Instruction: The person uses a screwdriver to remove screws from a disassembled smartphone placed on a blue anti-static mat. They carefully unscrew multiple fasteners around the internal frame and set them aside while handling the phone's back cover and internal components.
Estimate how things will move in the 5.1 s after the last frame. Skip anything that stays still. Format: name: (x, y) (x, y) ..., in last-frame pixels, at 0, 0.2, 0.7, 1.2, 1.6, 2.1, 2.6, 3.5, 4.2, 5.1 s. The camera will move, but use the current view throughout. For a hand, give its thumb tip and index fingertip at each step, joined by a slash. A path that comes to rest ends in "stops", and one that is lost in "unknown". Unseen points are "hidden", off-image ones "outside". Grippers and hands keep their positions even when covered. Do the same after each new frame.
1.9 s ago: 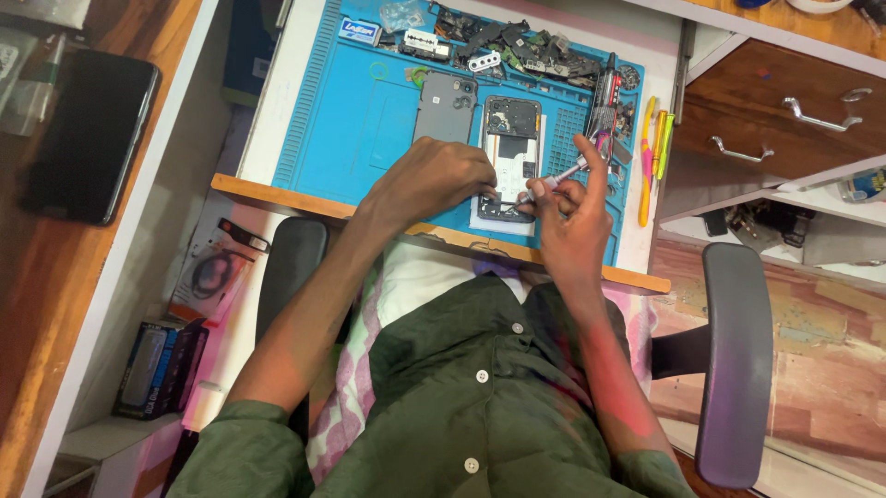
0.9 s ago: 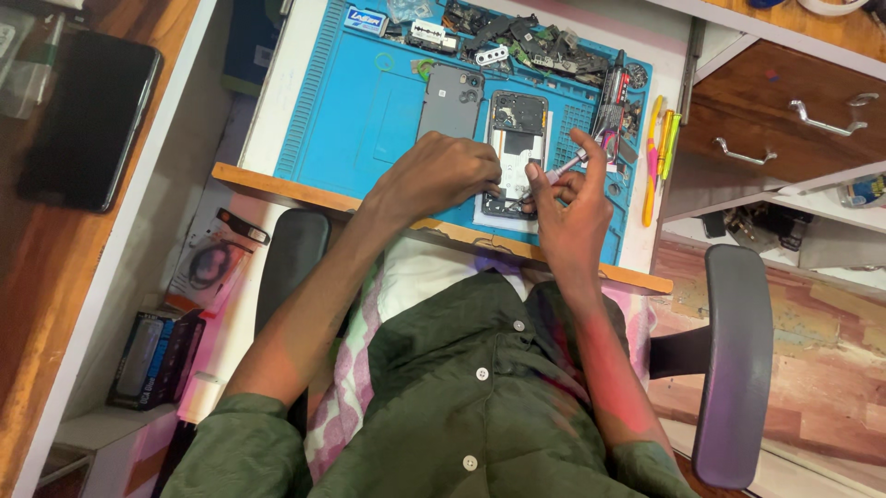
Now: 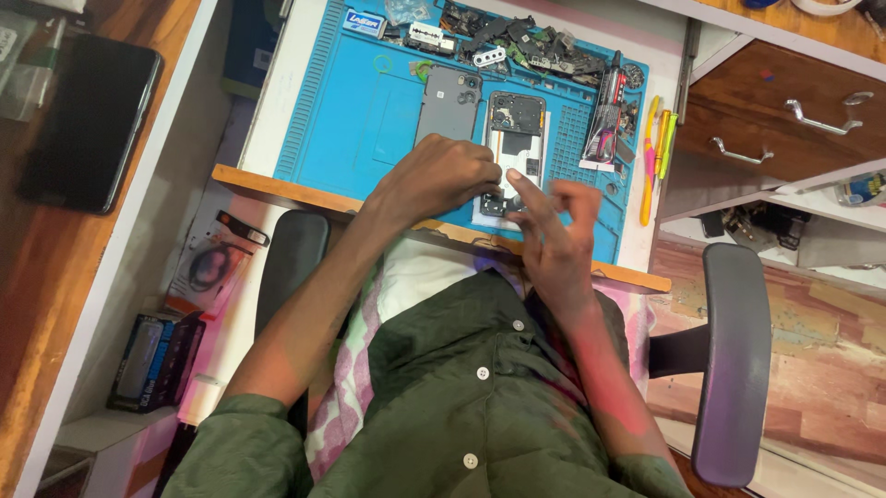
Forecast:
silver precision screwdriver: (533, 208) (528, 203) hidden hidden hidden hidden (538, 201) (556, 183) stops
left hand: (494, 189)/(487, 184) (495, 189)/(482, 185) (497, 188)/(486, 181) (492, 185)/(488, 180) (490, 182)/(489, 176) (493, 189)/(487, 183) (499, 197)/(494, 188) (499, 210)/(496, 198) (499, 210)/(495, 197) (479, 187)/(476, 182)
right hand: (526, 215)/(515, 179) (540, 217)/(521, 179) (540, 214)/(525, 179) (542, 220)/(536, 179) (548, 226)/(528, 184) (532, 211)/(540, 171) (545, 210)/(535, 172) (542, 189)/(600, 146) stops

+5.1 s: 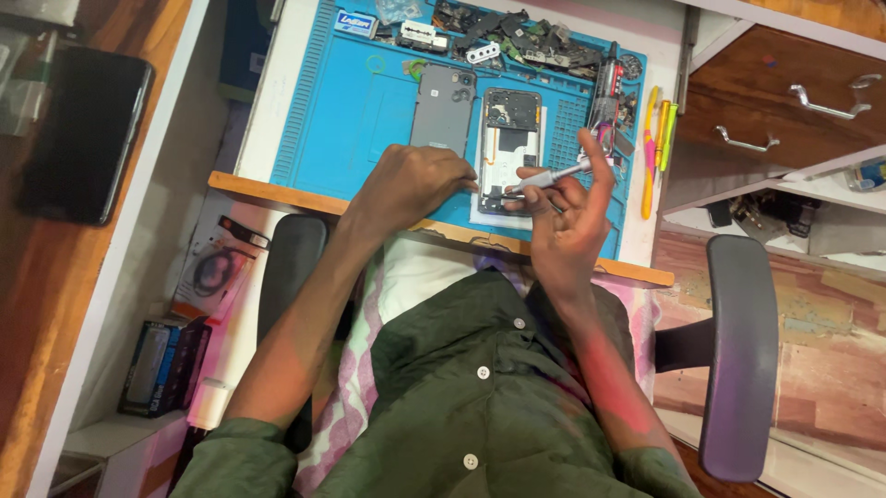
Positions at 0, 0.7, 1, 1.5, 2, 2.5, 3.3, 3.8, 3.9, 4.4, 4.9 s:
silver precision screwdriver: (541, 180) (511, 179) (511, 179) (513, 178) (512, 178) (511, 178) (514, 179) (510, 179) (511, 179) (514, 179) (505, 180)
right hand: (530, 186)/(584, 135) (503, 190)/(528, 133) (504, 189)/(530, 133) (508, 186)/(538, 129) (506, 189)/(536, 130) (508, 189)/(535, 128) (510, 188)/(542, 130) (508, 189)/(537, 129) (509, 188)/(536, 128) (514, 187)/(545, 127) (505, 189)/(521, 134)

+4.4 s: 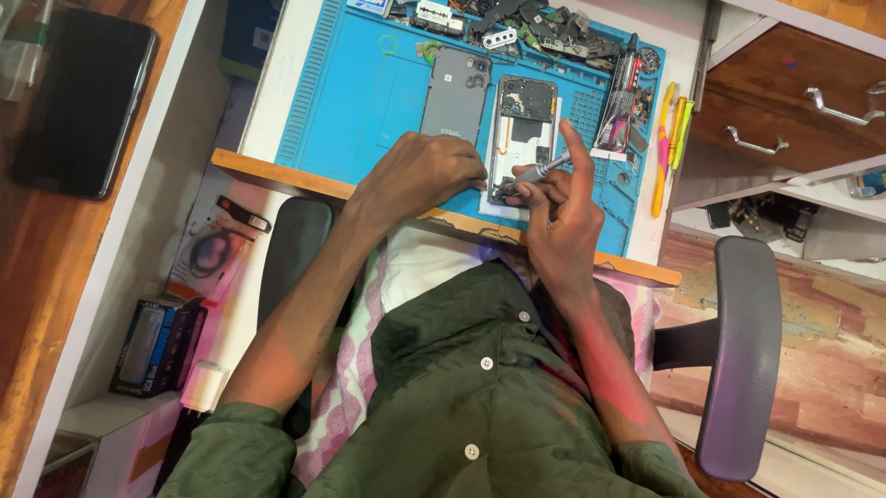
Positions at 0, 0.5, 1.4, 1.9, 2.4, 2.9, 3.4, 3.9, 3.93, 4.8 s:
silver precision screwdriver: (533, 174) (524, 175) (538, 176) (540, 176) (542, 177) (551, 155) (546, 151) (542, 153) (542, 153) (535, 169)
left hand: (478, 184)/(477, 179) (479, 189)/(483, 185) (467, 181)/(462, 171) (456, 164)/(468, 160) (465, 173)/(474, 167) (482, 173)/(482, 164) (492, 174)/(490, 167) (496, 177)/(490, 167) (496, 178)/(490, 167) (484, 202)/(493, 167)
right hand: (531, 183)/(569, 123) (523, 184)/(545, 129) (526, 195)/(493, 159) (513, 201)/(517, 150) (529, 194)/(504, 159) (537, 161)/(602, 109) (530, 156)/(598, 105) (525, 158)/(594, 107) (523, 159)/(593, 108) (526, 178)/(561, 123)

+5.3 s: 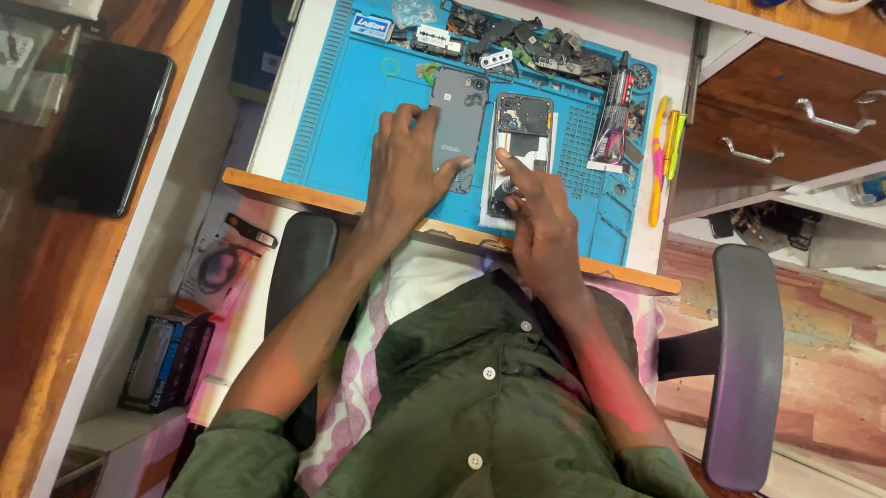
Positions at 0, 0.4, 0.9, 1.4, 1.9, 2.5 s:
gray phone back cover: (455, 123) (459, 122) (457, 123) (430, 72) (398, 54) (389, 54)
left hand: (464, 164)/(435, 113) (468, 166)/(421, 125) (452, 126)/(425, 141) (422, 94)/(413, 96) (420, 85)/(414, 70) (390, 79)/(394, 77)
right hand: (517, 201)/(502, 153) (508, 195)/(520, 146) (516, 192)/(525, 143) (514, 194)/(526, 147) (523, 199)/(502, 155) (513, 197)/(506, 151)

